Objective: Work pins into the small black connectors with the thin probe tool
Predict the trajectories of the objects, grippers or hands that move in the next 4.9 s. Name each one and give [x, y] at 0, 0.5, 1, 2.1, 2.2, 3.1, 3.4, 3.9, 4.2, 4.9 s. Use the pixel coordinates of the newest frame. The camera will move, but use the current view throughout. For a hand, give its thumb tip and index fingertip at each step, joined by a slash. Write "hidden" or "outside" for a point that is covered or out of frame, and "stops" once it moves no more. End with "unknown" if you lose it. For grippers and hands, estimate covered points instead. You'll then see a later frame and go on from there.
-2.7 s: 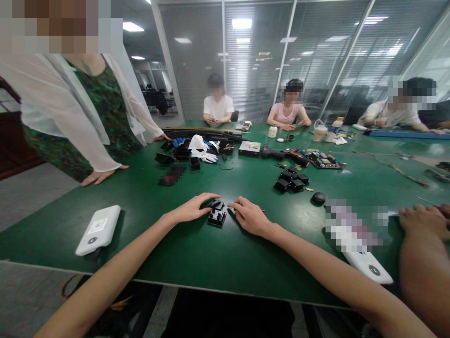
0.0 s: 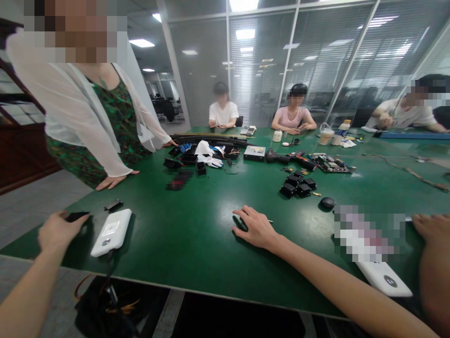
black block connector with white label: [288, 191] [288, 191] [287, 189] [243, 213] [245, 215] [242, 221] [242, 221] [243, 221] [242, 222] hidden
thin probe tool: [240, 222] hidden hidden hidden hidden [254, 213] stops
right hand: [235, 227]/[234, 213] [249, 216]/[239, 209] [284, 191]/[293, 183] [252, 208]/[255, 198] [259, 202]/[258, 195] [260, 205]/[257, 204] stops

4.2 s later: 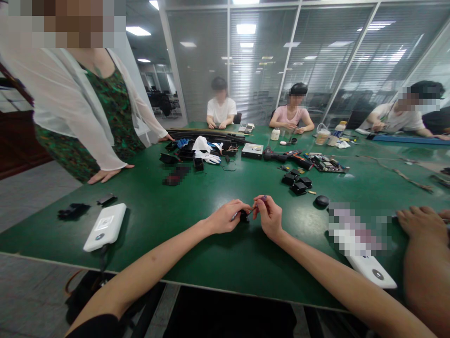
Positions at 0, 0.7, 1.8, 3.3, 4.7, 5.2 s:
thin probe tool: [253, 208] [253, 208] [254, 207] [247, 202] stops
right hand: [259, 201]/[256, 201] [259, 201]/[255, 201] [255, 204]/[253, 201] [245, 207]/[246, 211] stops

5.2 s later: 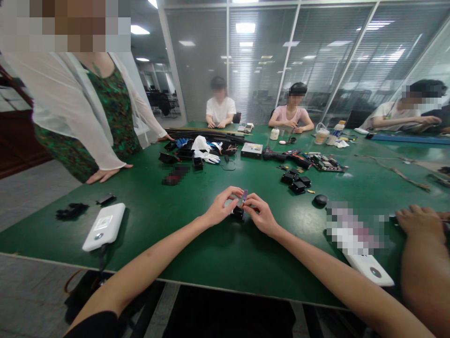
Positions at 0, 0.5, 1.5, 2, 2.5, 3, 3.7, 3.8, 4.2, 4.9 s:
left hand: [238, 201]/[244, 195] [249, 193]/[255, 192] [251, 192]/[255, 193] [254, 192]/[257, 192] stops

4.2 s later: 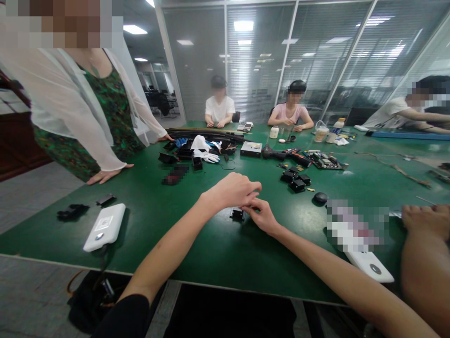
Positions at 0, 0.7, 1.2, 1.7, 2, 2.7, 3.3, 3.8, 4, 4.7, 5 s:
left hand: [256, 192]/[257, 189] [254, 192]/[259, 191] [256, 193]/[258, 190] [255, 193]/[258, 191] [255, 194]/[259, 188] [256, 194]/[255, 191] [256, 194]/[254, 192] [257, 198]/[252, 191] [253, 197]/[249, 196] stops
right hand: [243, 207]/[241, 208] [243, 207]/[239, 209] [243, 207]/[240, 209] [242, 208]/[239, 210] [243, 208]/[239, 210] [242, 208]/[239, 213] [252, 208]/[248, 207] [240, 209]/[245, 211] stops

